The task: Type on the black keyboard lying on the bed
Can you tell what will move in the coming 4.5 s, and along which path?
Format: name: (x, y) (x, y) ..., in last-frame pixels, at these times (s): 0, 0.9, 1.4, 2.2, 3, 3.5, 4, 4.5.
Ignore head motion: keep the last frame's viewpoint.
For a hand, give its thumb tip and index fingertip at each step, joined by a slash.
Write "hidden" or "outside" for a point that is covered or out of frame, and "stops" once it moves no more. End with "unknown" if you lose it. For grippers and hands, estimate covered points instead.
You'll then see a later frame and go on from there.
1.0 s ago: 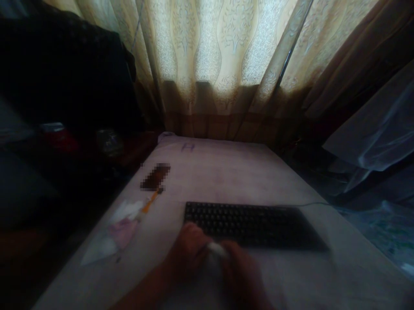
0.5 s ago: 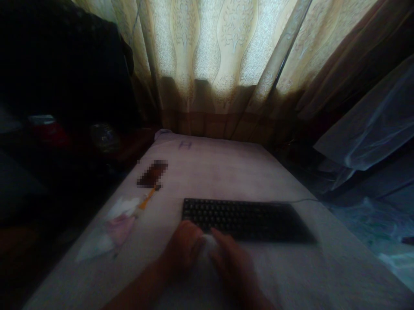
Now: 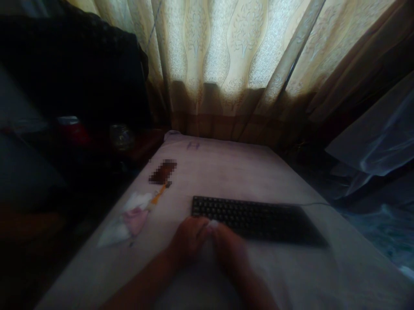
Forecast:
white tissue: (213, 226) (146, 252) (146, 252) (151, 197) (142, 209) stops
small pink cloth: (135, 220) (134, 221) (201, 229) (248, 238) (238, 233) (228, 215) (226, 213) (224, 211)
left hand: (210, 229)/(209, 230) (135, 213)/(130, 218) (193, 227)/(191, 229) (153, 211)/(164, 204) (238, 230)/(234, 223) (231, 217)/(228, 217) (230, 216)/(225, 219) (215, 204)/(214, 209)
right hand: (214, 228)/(211, 238) (220, 252)/(211, 250) (199, 240)/(196, 224) (259, 230)/(250, 231) (242, 233)/(240, 229) (232, 215)/(229, 214) (233, 220)/(227, 221) (227, 209)/(225, 213)

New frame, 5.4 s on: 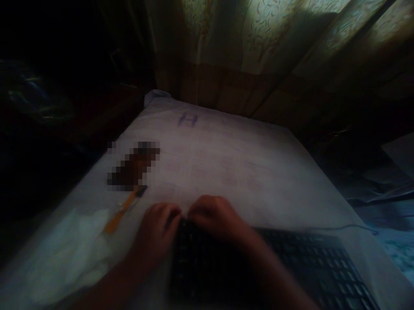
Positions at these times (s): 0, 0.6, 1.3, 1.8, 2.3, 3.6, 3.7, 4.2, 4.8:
left hand: (176, 216)/(178, 214) (177, 215)/(179, 215) (184, 230)/(185, 217) (178, 224)/(183, 216) (175, 223)/(177, 225) (176, 224)/(182, 217) stops
right hand: (194, 218)/(187, 220) (208, 218)/(201, 223) (212, 216)/(206, 219) (212, 218)/(206, 223) (192, 215)/(188, 220) (214, 220)/(206, 226) (220, 221)/(212, 226) (226, 224)/(214, 225) (233, 223)/(221, 223)

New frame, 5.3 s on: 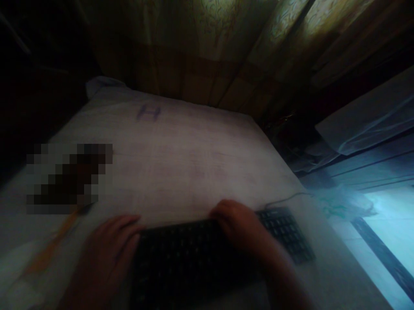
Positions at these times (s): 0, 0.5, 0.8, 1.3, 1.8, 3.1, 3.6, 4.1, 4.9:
right hand: (218, 216)/(209, 218) (212, 218)/(201, 220) (225, 217)/(215, 217) (231, 216)/(220, 216) (247, 211)/(237, 212) (254, 210)/(244, 212) (271, 208)/(260, 210) (277, 206)/(270, 208) (285, 206)/(277, 207)

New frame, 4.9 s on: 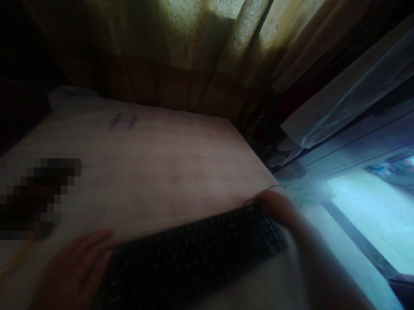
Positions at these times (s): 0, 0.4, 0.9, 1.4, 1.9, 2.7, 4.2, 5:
left hand: (104, 258)/(113, 244) (104, 259)/(113, 244) (104, 257)/(113, 243) (106, 256)/(114, 244) (109, 257)/(117, 243) (107, 256)/(117, 246) (54, 290)/(78, 267) (54, 292)/(82, 268)
right hand: (260, 200)/(254, 203) (254, 206)/(246, 208) (238, 210)/(230, 215) (218, 217)/(209, 219) (190, 225)/(180, 229) (147, 237)/(138, 242) (104, 266)/(110, 266) outside

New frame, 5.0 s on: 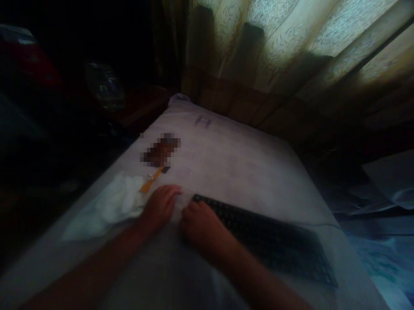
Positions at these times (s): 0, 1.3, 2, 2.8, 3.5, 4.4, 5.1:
small pink cloth: hidden hidden hidden hidden (186, 245) (185, 246) (205, 251)
left hand: (173, 196)/(181, 193) (173, 196)/(182, 194) (173, 197)/(181, 195) (173, 196)/(181, 195) (184, 205)/(193, 198) stops
right hand: (179, 227)/(184, 230) (187, 214)/(189, 216) (178, 243)/(183, 247) (183, 220)/(186, 222) (190, 246)/(189, 246) (186, 244)/(189, 252) (209, 253)/(207, 255)

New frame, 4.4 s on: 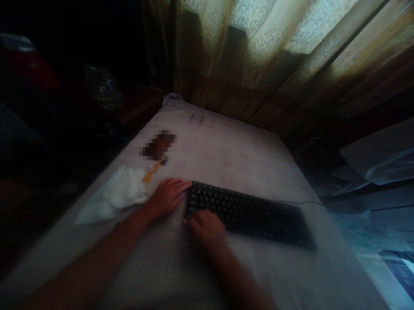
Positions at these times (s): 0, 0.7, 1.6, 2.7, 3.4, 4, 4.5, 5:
small pink cloth: (186, 222) (203, 226) (235, 231) (259, 236) (283, 238) (309, 241) (329, 238) hidden
left hand: (183, 193)/(192, 184) (183, 193)/(192, 184) (183, 192)/(190, 183) (183, 190)/(187, 182) (185, 192)/(187, 183) (186, 191)/(187, 182) (186, 191)/(188, 183) (186, 180)/(186, 176)
right hand: (186, 219)/(189, 227) (206, 226)/(205, 230) (238, 232)/(235, 235) (262, 237)/(259, 240) (287, 239)/(282, 243) (312, 243)/(307, 245) (329, 236)/(323, 240) (312, 231)/(304, 233)

